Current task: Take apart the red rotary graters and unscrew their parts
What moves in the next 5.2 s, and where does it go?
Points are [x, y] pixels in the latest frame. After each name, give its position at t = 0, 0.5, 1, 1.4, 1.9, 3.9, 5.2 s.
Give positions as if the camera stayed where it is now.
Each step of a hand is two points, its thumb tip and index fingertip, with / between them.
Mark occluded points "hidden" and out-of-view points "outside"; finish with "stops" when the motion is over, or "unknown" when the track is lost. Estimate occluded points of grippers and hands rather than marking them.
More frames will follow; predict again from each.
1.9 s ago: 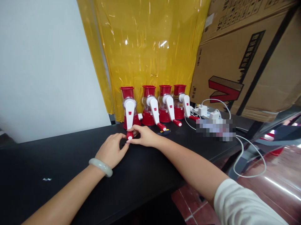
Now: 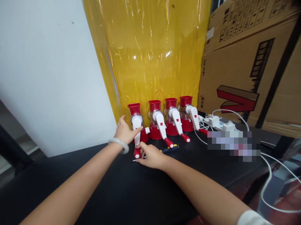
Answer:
red grater base: [143, 136] [141, 138] [137, 138] [126, 147] [128, 153] [132, 165] [124, 175]
clear grater housing: [136, 117] [137, 118] [134, 121] [121, 126] [121, 129] [131, 139] [124, 140]
white crank with red grip: [137, 137] [133, 144] [126, 142] [105, 153] [100, 159] [103, 168] [91, 163]
red food pusher: [135, 109] [135, 109] [131, 110] [115, 113] [115, 112] [128, 124] [111, 116]
metal grating drum: hidden hidden [135, 120] [123, 124] [122, 127] [132, 141] [125, 143]
left hand: [141, 127]/[127, 116] [142, 120]/[128, 111] [136, 122]/[123, 110] [119, 129]/[105, 112] [113, 135]/[106, 111] [118, 147]/[126, 125] [105, 154]/[116, 137]
right hand: [137, 163]/[136, 151] [140, 160]/[130, 149] [140, 162]/[131, 150] [140, 164]/[140, 156] [148, 152]/[147, 151] [148, 152]/[147, 149] [114, 115]/[130, 116]

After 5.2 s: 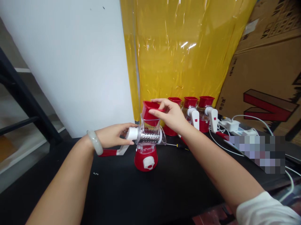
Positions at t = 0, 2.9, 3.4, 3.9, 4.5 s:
white crank with red grip: [122, 149] [120, 152] [121, 153] [124, 140] [122, 145]
left hand: [134, 143]/[140, 129] [125, 146]/[139, 131] [132, 141]/[133, 137] [134, 132]/[130, 140] [134, 133]/[129, 142]

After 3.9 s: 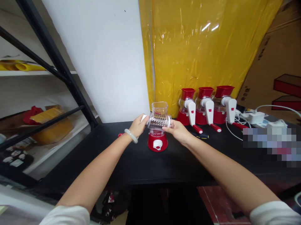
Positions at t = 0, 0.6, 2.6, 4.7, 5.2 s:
white crank with red grip: [141, 121] [139, 124] [134, 146] [120, 150] [120, 150]
metal grating drum: [160, 121] [160, 121] [163, 122] hidden [164, 116]
left hand: [149, 115]/[146, 122] [149, 116]/[145, 123] [142, 124]/[139, 132] [155, 139]/[152, 125] [156, 139]/[153, 129]
right hand: [160, 128]/[160, 124] [160, 128]/[160, 122] [166, 123]/[164, 125] unknown

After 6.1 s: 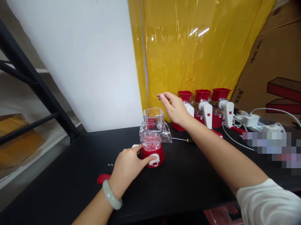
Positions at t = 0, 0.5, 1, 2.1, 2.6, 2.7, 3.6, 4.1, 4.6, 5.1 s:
red grater base: [153, 156] [153, 157] [153, 157] [97, 130] [79, 140] [78, 139] [80, 138] [76, 139] stops
clear grater housing: [154, 128] [154, 132] [151, 129] [181, 146] [174, 147] [173, 147] [170, 150] [168, 141] [162, 138] [132, 125]
left hand: [154, 156]/[145, 152] [155, 157]/[143, 157] [154, 157]/[143, 157] [101, 143]/[88, 117] [79, 150]/[77, 130] [77, 149]/[76, 130] [90, 134]/[83, 120] [167, 159]/[159, 133] [170, 157]/[166, 138] [138, 130]/[138, 127]
right hand: [159, 97]/[156, 100] [141, 121]/[148, 111] [150, 121]/[144, 106] [186, 138]/[180, 119] [176, 139]/[171, 121] [175, 140]/[170, 122] [174, 139]/[169, 122] [170, 121]/[169, 115] [176, 120]/[172, 121] [191, 145]/[183, 141]

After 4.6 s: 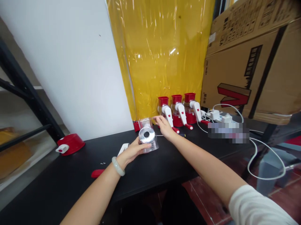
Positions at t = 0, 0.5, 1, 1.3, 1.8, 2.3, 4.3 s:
clear grater housing: [147, 135] [120, 127] [121, 127] [109, 130] [114, 130] [115, 130] hidden
black and yellow screwdriver: [164, 136] [165, 136] [162, 127] [156, 131] [155, 136] [154, 134] [154, 130]
left hand: [151, 144]/[149, 133] [125, 128]/[126, 127] [105, 127]/[129, 128] [111, 126]/[118, 128] [120, 126]/[124, 130] [123, 127]/[125, 133] unknown
right hand: [155, 117]/[153, 119] [171, 138]/[166, 136] [166, 131]/[164, 127] [162, 134]/[159, 128] [160, 138]/[157, 134] [161, 137]/[157, 133] [165, 127]/[167, 122]

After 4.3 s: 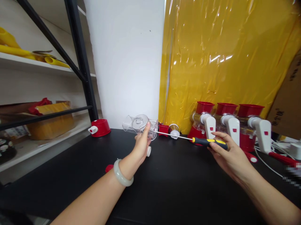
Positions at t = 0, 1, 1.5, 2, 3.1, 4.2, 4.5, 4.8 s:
right hand: [209, 141]/[211, 135] [212, 139]/[204, 139] [212, 139]/[205, 139] [216, 138]/[206, 138] [213, 139]/[208, 138] [214, 143]/[213, 135] [210, 144]/[210, 138] [215, 138]/[207, 140]

